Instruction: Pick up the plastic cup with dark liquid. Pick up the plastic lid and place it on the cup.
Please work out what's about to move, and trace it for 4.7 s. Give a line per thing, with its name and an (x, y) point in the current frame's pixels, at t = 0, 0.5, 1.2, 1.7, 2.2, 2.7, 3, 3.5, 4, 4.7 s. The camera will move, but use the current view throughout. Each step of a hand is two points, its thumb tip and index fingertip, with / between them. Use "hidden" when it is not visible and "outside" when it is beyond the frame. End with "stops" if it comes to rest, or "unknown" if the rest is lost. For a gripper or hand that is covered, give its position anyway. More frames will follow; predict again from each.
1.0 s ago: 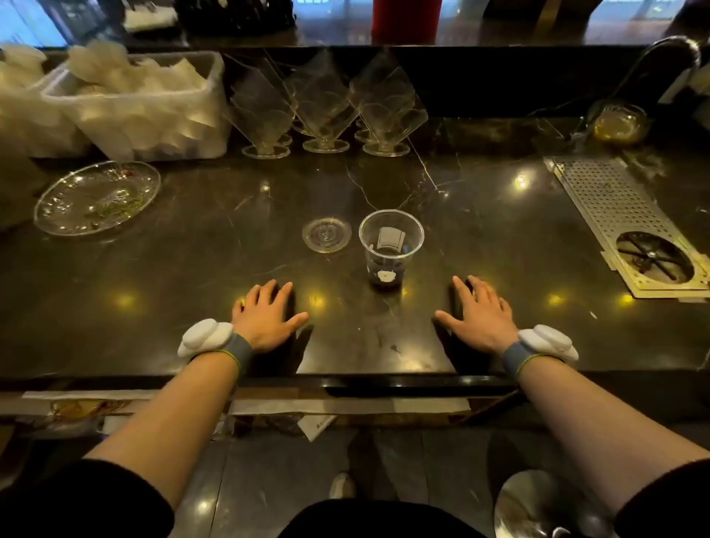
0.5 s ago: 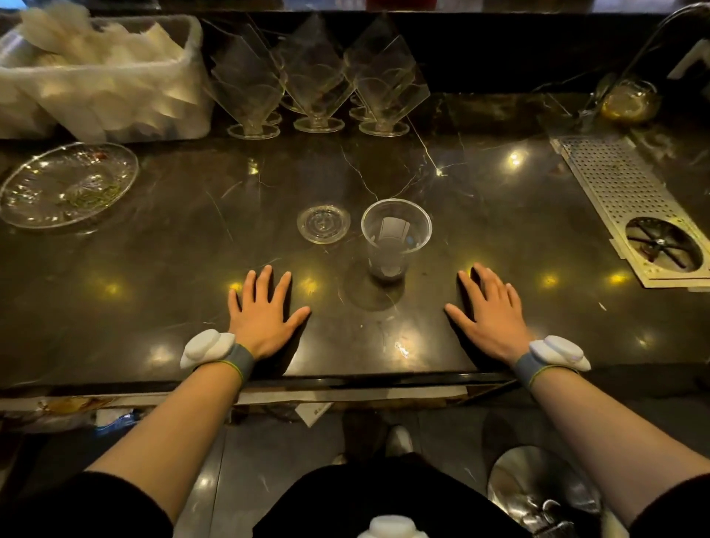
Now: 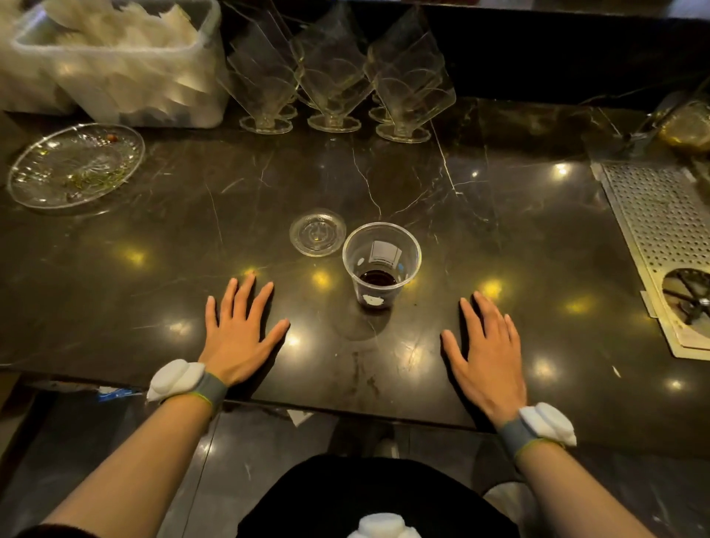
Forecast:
clear plastic cup with dark liquid: (380, 267) (380, 267) (380, 267) (380, 267) (382, 268) (384, 269) (386, 272) (371, 282) (368, 290) (370, 291)
round clear plastic lid: (318, 233) (318, 233) (318, 233) (322, 234) (321, 235) (306, 254) (301, 256) (327, 235) (357, 226) (366, 274)
left hand: (284, 321)/(269, 281) (281, 315)/(269, 283) (313, 264)/(308, 225) (331, 261)/(325, 225) (318, 242)/(315, 232) (303, 257)/(289, 237) (322, 255)/(303, 219) (354, 251)/(347, 207) (377, 254)/(390, 193) (387, 310)/(407, 246)
right hand: (448, 332)/(464, 303) (446, 334)/(463, 304) (415, 326)/(438, 288) (383, 327)/(418, 269) (356, 311)/(402, 245) (359, 300)/(392, 253) (360, 302)/(395, 254) (349, 316)/(379, 262) (342, 320)/(373, 267) (338, 313)/(370, 257)

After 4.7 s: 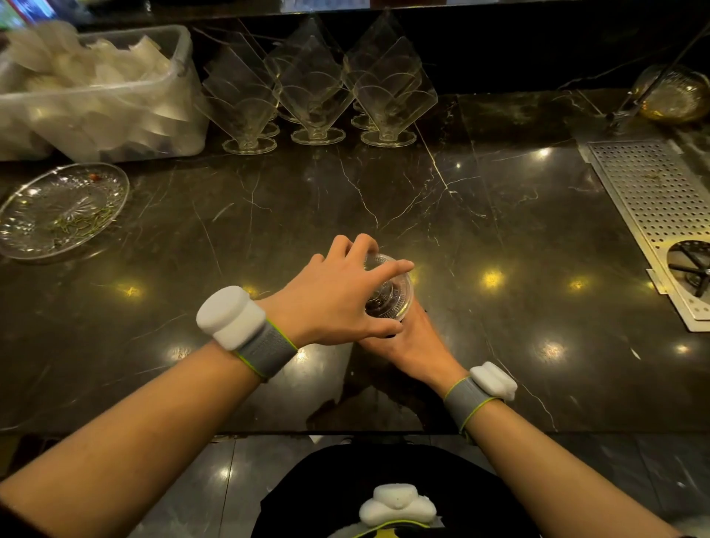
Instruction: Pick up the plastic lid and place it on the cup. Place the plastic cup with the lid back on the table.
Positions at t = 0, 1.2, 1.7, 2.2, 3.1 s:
clear plastic cup with dark liquid: (379, 304) (384, 307) (387, 305) (382, 306) (330, 232)
round clear plastic lid: (375, 288) (378, 291) (379, 292) (376, 288) (326, 212)
left hand: (402, 323)/(412, 255) (406, 306)/(413, 275) (405, 308)/(415, 284) (396, 327)/(423, 261) (348, 241)/(359, 181)
right hand: (351, 331)/(375, 269) (353, 313)/(363, 271) (353, 320)/(355, 276) (350, 326)/(362, 275) (379, 307)/(394, 262)

